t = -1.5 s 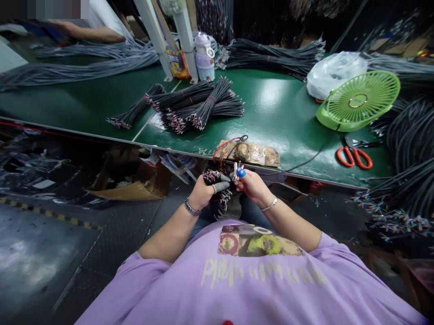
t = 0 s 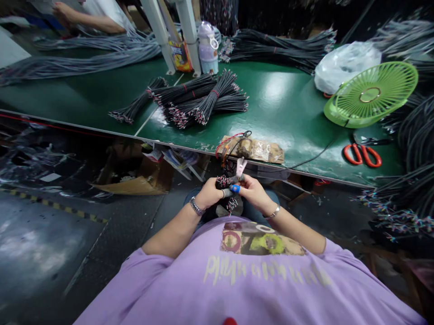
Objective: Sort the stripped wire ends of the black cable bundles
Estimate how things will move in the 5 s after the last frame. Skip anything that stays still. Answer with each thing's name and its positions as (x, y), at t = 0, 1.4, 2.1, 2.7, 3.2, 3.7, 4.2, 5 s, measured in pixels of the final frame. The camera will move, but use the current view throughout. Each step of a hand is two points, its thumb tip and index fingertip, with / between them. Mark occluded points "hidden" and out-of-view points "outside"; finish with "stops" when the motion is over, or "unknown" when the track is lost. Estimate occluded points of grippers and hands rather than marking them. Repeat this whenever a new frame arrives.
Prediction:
black cable bundle with stripped ends: (226, 190) (225, 192) (221, 186) (223, 178) (225, 178) (224, 186) (227, 191) (223, 189)
left hand: (236, 195)/(234, 190) (234, 190)/(232, 189) (233, 187)/(232, 184) (236, 180)/(234, 177) (237, 181)/(235, 177) (235, 187)/(229, 188) (235, 195)/(237, 189) (235, 188)/(233, 188)
right hand: (232, 189)/(234, 183) (241, 187)/(239, 186) (247, 165)/(239, 175) (246, 158)/(235, 166) (248, 158)/(236, 167) (247, 174)/(240, 181) (230, 190)/(234, 187) (244, 180)/(240, 183)

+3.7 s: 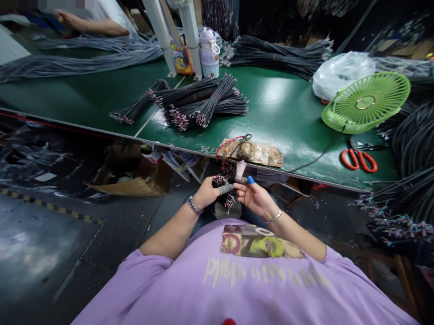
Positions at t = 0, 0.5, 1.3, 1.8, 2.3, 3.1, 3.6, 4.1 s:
left hand: (235, 189)/(229, 190) (234, 198)/(236, 192) (234, 191)/(232, 191) (235, 193)/(233, 192) (235, 192)/(233, 188) (235, 193)/(232, 189) (234, 191)/(231, 188) (237, 199)/(235, 196)
right hand: (247, 177)/(239, 184) (229, 192)/(233, 190) (243, 183)/(240, 186) (242, 187)/(239, 188) (241, 188)/(239, 187) (240, 186)/(239, 187) (239, 191)/(237, 187) (239, 194)/(239, 194)

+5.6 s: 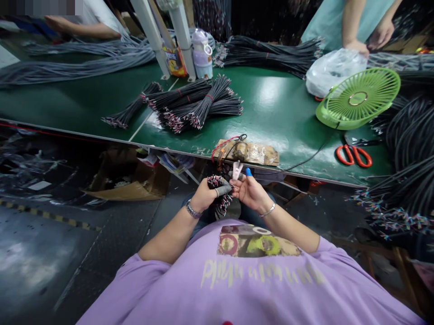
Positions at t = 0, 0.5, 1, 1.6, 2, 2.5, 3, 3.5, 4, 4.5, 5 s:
black cable bundle with stripped ends: (219, 190) (220, 192) (223, 193) (220, 191) (218, 191) (224, 197) stops
left hand: (233, 189)/(230, 190) (233, 193)/(229, 194) (235, 194)/(231, 193) (232, 191)/(228, 191) (231, 188)/(228, 188) (233, 202)/(237, 184) (234, 198)/(230, 198) (237, 195)/(231, 193) stops
right hand: (246, 168)/(236, 177) (236, 187)/(234, 181) (237, 184)/(232, 184) (244, 189)/(239, 184) (233, 204)/(232, 203) (226, 196)/(225, 190) (234, 194)/(232, 191) (242, 185)/(237, 188) (241, 188)/(236, 187) stops

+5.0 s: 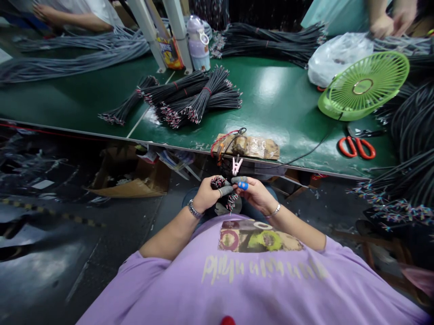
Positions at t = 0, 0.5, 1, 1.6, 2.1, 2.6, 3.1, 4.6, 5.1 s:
black cable bundle with stripped ends: (222, 190) (221, 190) (216, 184) (220, 179) (217, 185) (213, 183) (217, 176) (215, 179) (209, 182)
left hand: (236, 190)/(229, 189) (232, 188)/(229, 185) (229, 183)/(229, 179) (233, 179)/(231, 176) (230, 185)/(229, 183) (227, 184)/(225, 182) (231, 177)/(228, 176) (227, 179)/(224, 176) (221, 181)/(220, 177)
right hand: (239, 185)/(235, 181) (236, 187)/(234, 184) (244, 160)/(234, 170) (242, 154)/(233, 162) (240, 166)/(235, 176) (242, 161)/(239, 171) (241, 154)/(234, 163) (219, 202)/(215, 197) (218, 204)/(215, 190)

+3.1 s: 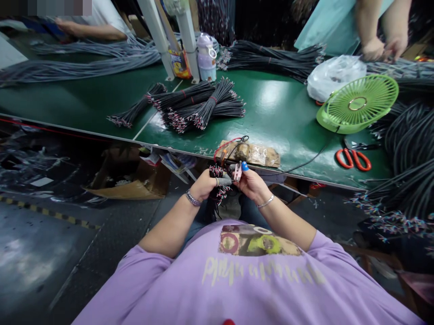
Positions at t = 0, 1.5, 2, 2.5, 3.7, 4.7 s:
black cable bundle with stripped ends: (219, 181) (217, 183) (210, 186) (217, 193) stops
left hand: (233, 182)/(230, 181) (229, 184)/(226, 181) (223, 186)/(222, 182) unknown
right hand: (243, 160)/(236, 169) (219, 207)/(216, 201) (218, 209)/(215, 195) (231, 193)/(228, 190) (238, 188)/(235, 186) (238, 188)/(237, 187)

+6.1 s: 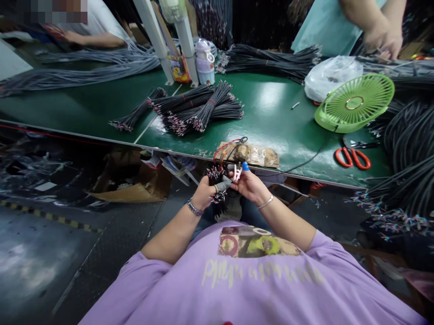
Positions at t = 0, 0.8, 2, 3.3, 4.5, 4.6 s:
left hand: (231, 184)/(229, 182) (233, 190)/(230, 187) (231, 192)/(228, 193) (232, 193)/(228, 194) (228, 183)/(225, 181) (229, 182)/(226, 180)
right hand: (243, 161)/(234, 170) (243, 172)/(236, 179) (234, 191)/(234, 188) (239, 189)/(237, 189) (242, 165)/(239, 174) (245, 163)/(238, 174)

